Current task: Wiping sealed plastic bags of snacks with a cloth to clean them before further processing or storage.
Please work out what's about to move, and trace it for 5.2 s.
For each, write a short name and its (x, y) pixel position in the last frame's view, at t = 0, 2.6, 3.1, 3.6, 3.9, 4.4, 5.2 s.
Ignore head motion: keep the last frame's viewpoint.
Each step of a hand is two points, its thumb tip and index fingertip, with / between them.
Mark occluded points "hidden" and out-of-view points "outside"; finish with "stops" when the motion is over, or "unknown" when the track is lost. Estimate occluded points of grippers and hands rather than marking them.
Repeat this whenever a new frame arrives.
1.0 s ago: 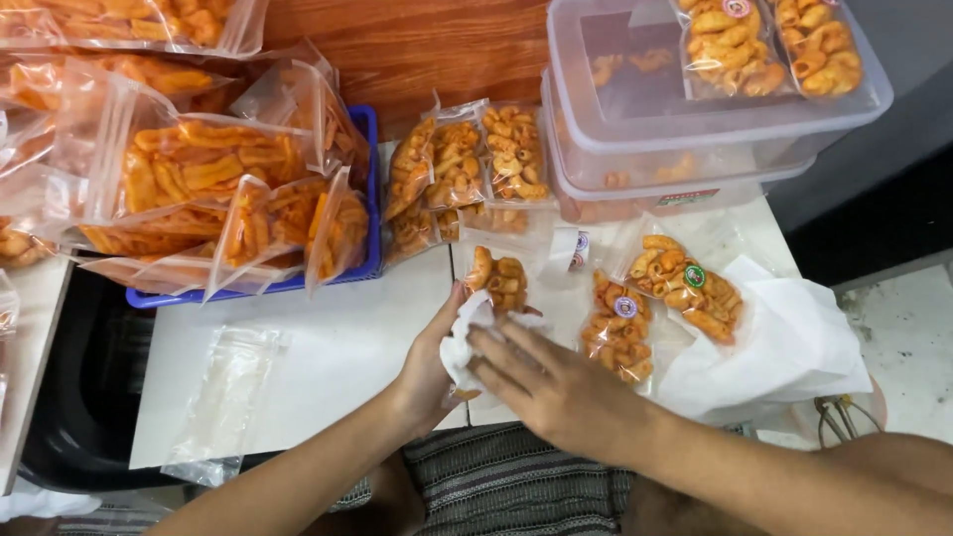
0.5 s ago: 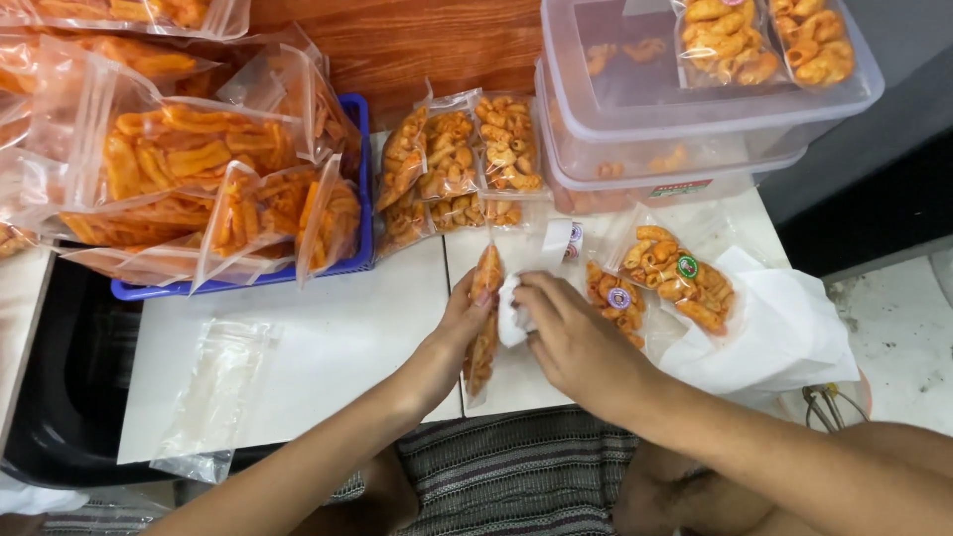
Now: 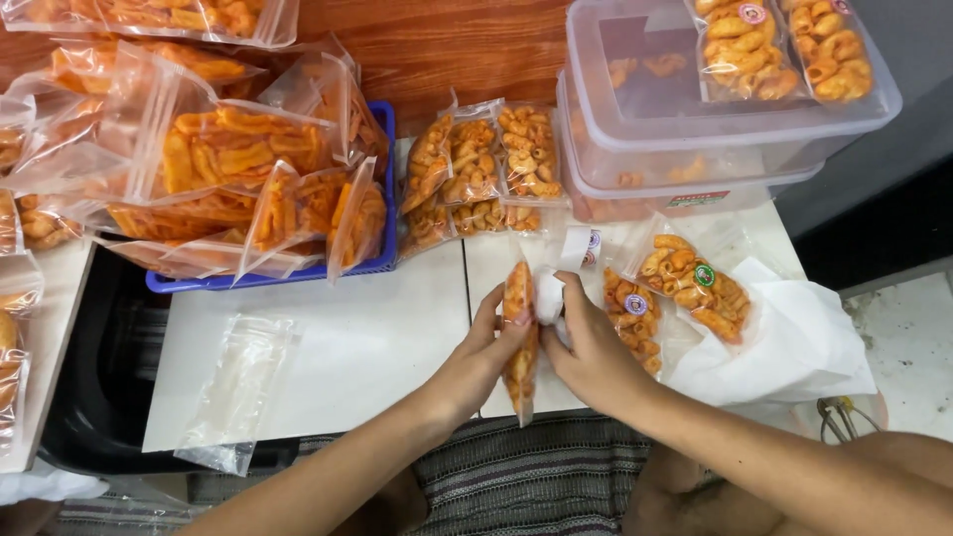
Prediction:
crumpled white wiping tissue: (548, 298) (551, 286) (547, 305) (553, 297) (563, 296) (591, 303) (694, 268)
snack bag with orange sticker: (520, 331) (517, 281) (503, 302) (505, 295) (514, 288) (514, 154) (498, 147)
snack bag with green sticker: (692, 283) (692, 283) (692, 283) (692, 283) (692, 283) (692, 283) (664, 269)
right hand: (546, 335)/(545, 287) (506, 300)/(544, 252) (500, 321)/(544, 288) (502, 286)/(518, 287) (533, 286)/(539, 265) (584, 300)/(576, 291) (664, 315)/(705, 245)

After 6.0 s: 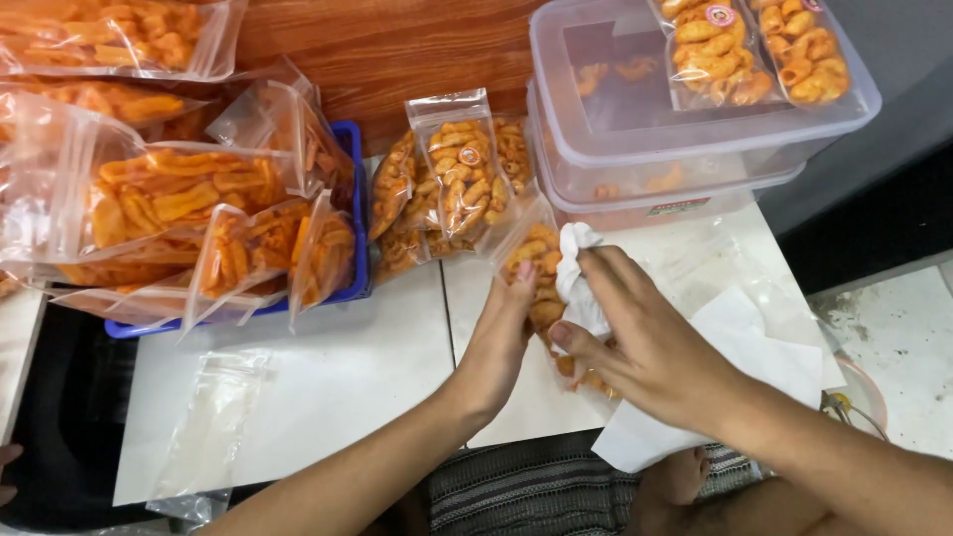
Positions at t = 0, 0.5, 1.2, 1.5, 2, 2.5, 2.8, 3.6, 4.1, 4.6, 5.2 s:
crumpled white wiping tissue: (578, 278) (502, 298) (460, 363) (466, 323) (477, 307) (495, 312) (511, 277) (498, 333) (464, 280) (436, 302) (426, 350)
snack bag with green sticker: (542, 283) (511, 374) (472, 324) (479, 342) (483, 335) (495, 355) (495, 347) (472, 330) (440, 330) (441, 346) (449, 341)
left hand: (527, 263)/(545, 237) (463, 280)/(538, 283) (430, 276)/(502, 303) (433, 274)/(505, 279) (433, 259)/(501, 272) (461, 268)/(522, 311) (461, 275)/(538, 290) (456, 257)/(475, 272) (434, 271)/(463, 290) (429, 263)/(450, 293) (406, 268)/(496, 295)
right hand: (550, 331)/(562, 270) (515, 337)/(495, 308) (496, 373)/(473, 358) (495, 361)/(473, 337) (499, 338)/(478, 325) (524, 360)/(505, 338) (542, 326)/(508, 287) (513, 348)/(491, 334) (483, 298)/(472, 291) (427, 386)/(439, 330) (469, 380)/(456, 370)

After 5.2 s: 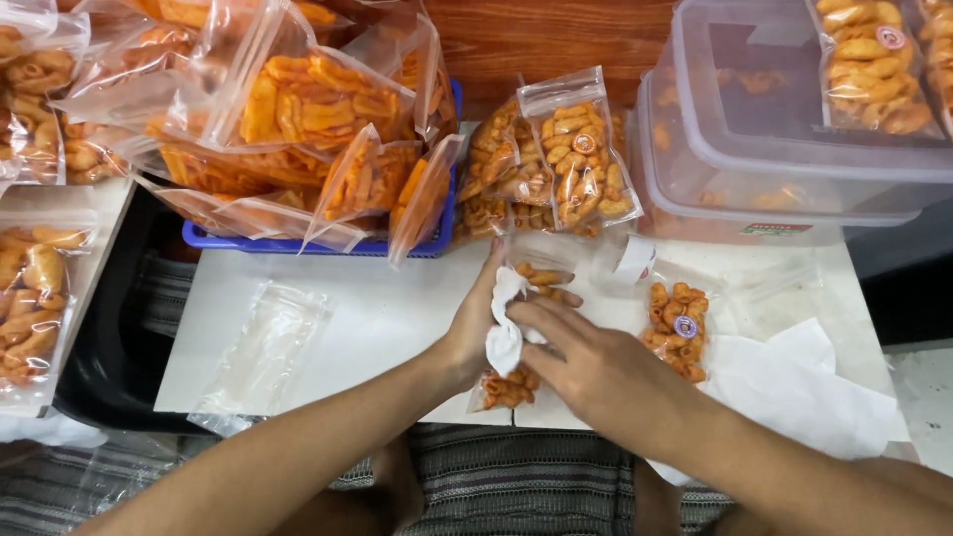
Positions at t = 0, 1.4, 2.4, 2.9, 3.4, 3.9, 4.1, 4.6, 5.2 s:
crumpled white wiping tissue: (505, 323) (492, 400) (591, 272) (573, 324) (541, 389) (577, 333) (617, 336) (636, 310) (640, 243)
snack bag with green sticker: (524, 320) (544, 318) (545, 328) (544, 330) (558, 325) (554, 342) (571, 328) (581, 205) (595, 127)
left hand: (498, 238)/(575, 285) (506, 246)/(572, 299) (518, 230)/(593, 236) (515, 228)/(591, 264) (533, 235)/(599, 276) (581, 248)/(604, 279) (583, 264)/(589, 244) (621, 289)/(557, 166) (608, 206)/(584, 108)
right hand: (543, 362)/(532, 348) outside/(497, 411) (570, 388)/(580, 292) (592, 357)/(577, 333) (568, 399)/(550, 383) (599, 348)/(586, 326) (621, 318)/(603, 301) (609, 261)/(607, 256) (653, 221)/(648, 219)

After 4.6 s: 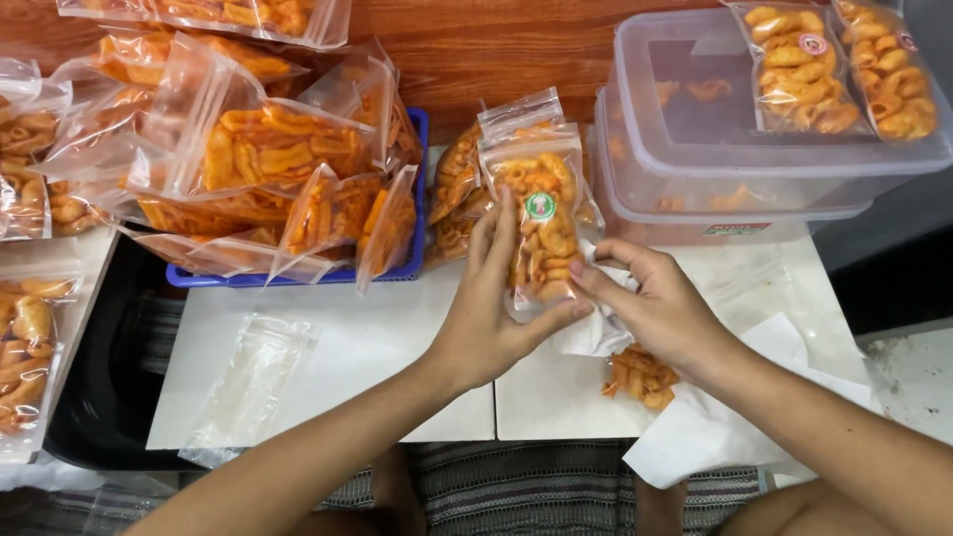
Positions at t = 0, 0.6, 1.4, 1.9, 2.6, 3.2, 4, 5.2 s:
crumpled white wiping tissue: (599, 317) (600, 252) (716, 291) (697, 356) (681, 264) (526, 305) (532, 261) (530, 283)
snack bag with green sticker: (539, 220) (548, 145) (575, 149) stops
snack bag with purple sticker: (642, 369) (642, 369) (654, 345) (642, 332) (580, 326) (543, 287) (494, 278) (504, 311)
flat white tissue sheet: (737, 409) (737, 409) (737, 409) (727, 417) (701, 348) (658, 286) stops
left hand: (576, 299)/(507, 187) (566, 219)/(532, 129) (647, 345)/(607, 331) (638, 377)/(595, 349) (571, 367)/(570, 335) (551, 346)/(548, 294) (474, 291)/(506, 278) (483, 303)/(518, 303)
right hand: (568, 272)/(568, 267) (608, 230)/(607, 228) (673, 317)/(701, 280) (705, 375)/(685, 343) (686, 298)/(691, 256) (555, 325)/(532, 303) (517, 361)/(520, 280) (556, 308)/(535, 296)

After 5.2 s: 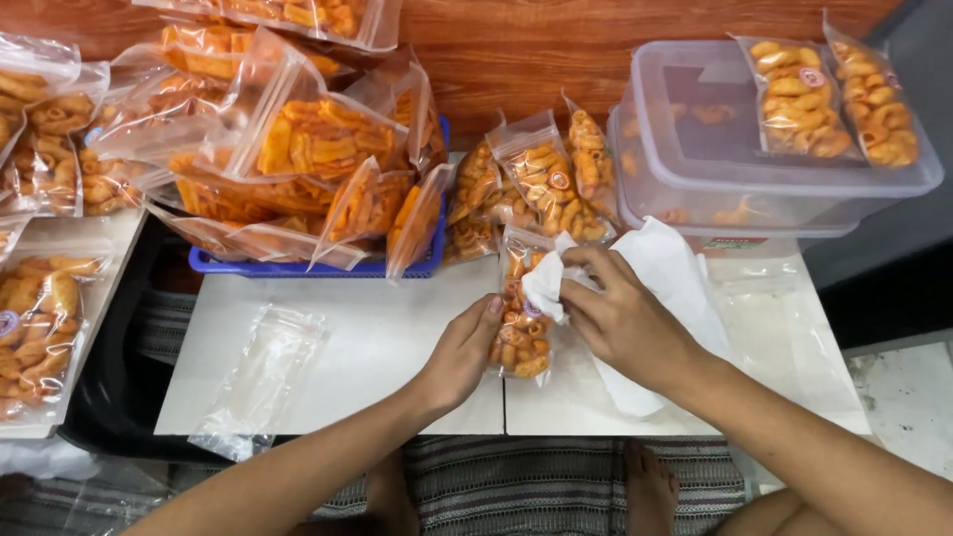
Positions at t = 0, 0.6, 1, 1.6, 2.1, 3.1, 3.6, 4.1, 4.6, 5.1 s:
crumpled white wiping tissue: (545, 283) (553, 293) (529, 305) (559, 285) (577, 284) (563, 293) (529, 308) (530, 299) (512, 343) (527, 325)
snack bag with purple sticker: (524, 305) (532, 294) (553, 280) (530, 303) (526, 311) (528, 316) (503, 305) (511, 313) (529, 327) (516, 328)
left hand: (504, 297)/(532, 302) (507, 298)/(536, 301) (519, 309)/(542, 298) (498, 310)/(524, 288) (526, 324)/(525, 294) (555, 341)/(543, 300) (537, 336)/(547, 298) (530, 321)/(538, 270) (498, 257)/(568, 295) (491, 257)/(543, 274)
right hand: (569, 307)/(550, 295) (572, 302)/(562, 297) (551, 318)/(543, 304) (577, 301)/(567, 292) (586, 305)/(580, 298) (570, 308)/(566, 293) (538, 353)/(531, 327) (541, 353)/(528, 318) (523, 366)/(512, 339) (545, 359)/(537, 347)

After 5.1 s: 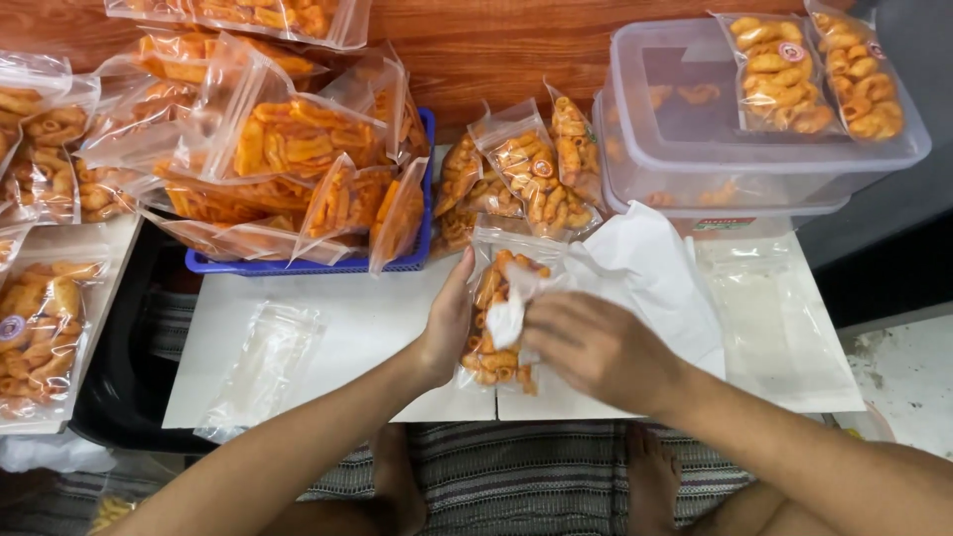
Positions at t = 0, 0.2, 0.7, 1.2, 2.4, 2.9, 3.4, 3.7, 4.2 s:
crumpled white wiping tissue: (511, 310) (546, 262) (553, 296) (556, 273) (577, 231) (555, 238) (544, 272) (595, 222) (643, 203)
snack bag with purple sticker: (503, 313) (521, 314) (519, 269) (552, 307) (562, 294) (556, 297) (553, 224) (570, 249) (602, 246)
left hand: (473, 244)/(530, 259) (490, 252)/(551, 263) (480, 216)/(546, 223) (537, 239)/(589, 256) (534, 220)/(558, 233) (526, 231)/(584, 241) (540, 208)/(575, 218) (570, 187)/(610, 213) (592, 188)/(627, 218)
right hand: (529, 343)/(521, 331) (554, 300)/(545, 289) (575, 305)/(553, 301) (579, 279)/(563, 266) (580, 258)/(578, 246) (565, 251)/(565, 242) (555, 302)/(559, 295) (600, 258)/(608, 251) (644, 239)/(643, 236)

